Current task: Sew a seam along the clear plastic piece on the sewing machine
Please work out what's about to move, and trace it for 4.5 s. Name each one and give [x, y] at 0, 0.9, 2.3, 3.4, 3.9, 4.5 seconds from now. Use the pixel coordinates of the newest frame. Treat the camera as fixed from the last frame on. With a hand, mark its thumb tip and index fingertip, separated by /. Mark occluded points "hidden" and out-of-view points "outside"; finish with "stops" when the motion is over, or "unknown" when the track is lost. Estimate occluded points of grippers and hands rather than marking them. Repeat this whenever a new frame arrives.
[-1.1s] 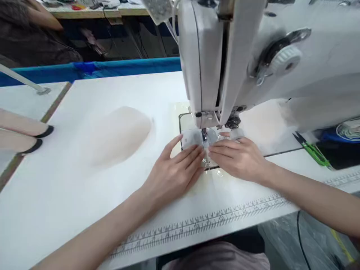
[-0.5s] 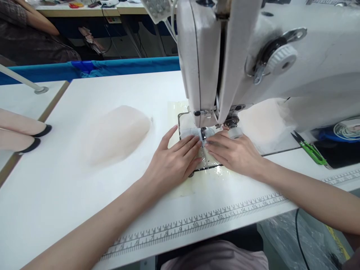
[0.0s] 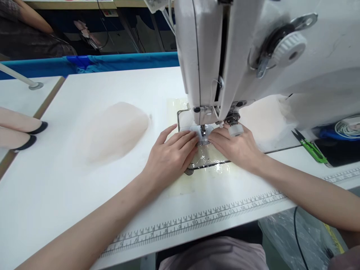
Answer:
sheer clear plastic piece: [204, 143] [203, 141] [204, 137] [198, 159] [199, 158] [204, 158]
left hand: [197, 148]/[201, 139] [199, 153]/[206, 143] [198, 144]/[198, 129] [194, 143]/[192, 151] [202, 161]/[201, 153] [205, 160]/[197, 158]
right hand: [220, 134]/[212, 138] [218, 141]/[207, 140] [223, 136]/[214, 138] [208, 168]/[207, 168] [211, 166]/[208, 153] [208, 160]/[209, 156]

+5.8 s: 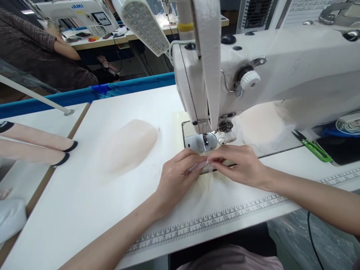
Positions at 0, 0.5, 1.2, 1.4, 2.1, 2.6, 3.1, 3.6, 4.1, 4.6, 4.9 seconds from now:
sheer clear plastic piece: [207, 164] [204, 171] [206, 169] [206, 161] [212, 159] [209, 158] [208, 156] [208, 155] [208, 156] [207, 150] [207, 149]
left hand: [204, 162]/[209, 162] [207, 166]/[205, 161] [209, 168]/[204, 168] [207, 166]/[200, 144] [210, 169]/[213, 158] [210, 166]/[210, 153] [210, 166]/[210, 152] [210, 164]/[210, 150] [212, 174]/[208, 162] [196, 150]/[204, 152] [206, 152]/[203, 160]
right hand: [214, 161]/[208, 164] [218, 171]/[210, 175] [211, 163]/[211, 164] [213, 153]/[212, 158] [218, 148]/[210, 150] [221, 151]/[212, 147] [221, 151]/[212, 146] [219, 151]/[212, 145] [219, 153]/[212, 155] [216, 145]/[211, 146] [213, 145]/[211, 146]

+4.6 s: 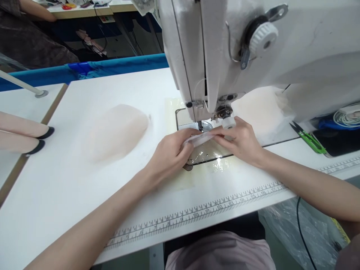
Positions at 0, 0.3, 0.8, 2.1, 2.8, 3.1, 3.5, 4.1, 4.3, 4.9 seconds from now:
left hand: [191, 138]/[199, 142] [201, 141]/[198, 150] [198, 160]/[208, 150] [193, 153]/[207, 143] [193, 149]/[205, 139] [190, 148]/[204, 138] [191, 147]/[205, 137] [185, 143]/[198, 137] [184, 141]/[199, 136] [191, 148]/[204, 139]
right hand: [213, 134]/[207, 135] [209, 134]/[207, 136] [213, 146]/[212, 151] [209, 144]/[206, 140] [209, 143]/[207, 136] [208, 141]/[206, 136] [209, 141]/[205, 135] [215, 142]/[201, 146] [213, 146]/[201, 147] [208, 141]/[209, 133]

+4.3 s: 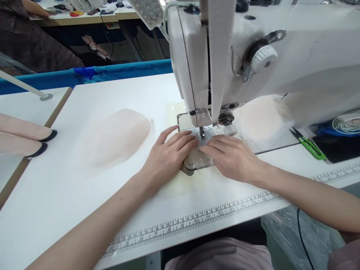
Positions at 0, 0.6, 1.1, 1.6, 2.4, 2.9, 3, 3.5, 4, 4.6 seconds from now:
sheer clear plastic piece: [200, 145] [205, 146] [205, 145] [204, 145] [204, 145] [203, 143] [203, 143] [202, 142] [201, 140] [206, 167]
left hand: [185, 146]/[201, 141] [193, 153]/[205, 143] [194, 153]/[205, 143] [194, 153]/[204, 142] [193, 154]/[205, 144] [192, 153]/[206, 140] [192, 152]/[204, 141] [196, 150]/[205, 138] [196, 145]/[202, 132] [204, 165]/[205, 164]
right hand: [215, 151]/[203, 152] [209, 146]/[210, 138] [210, 146]/[208, 136] [215, 146]/[208, 144] [220, 148]/[207, 150] [219, 146]/[207, 147] [220, 146]/[208, 148] [220, 144]/[209, 147] [218, 142]/[207, 140] [212, 173]/[207, 166]

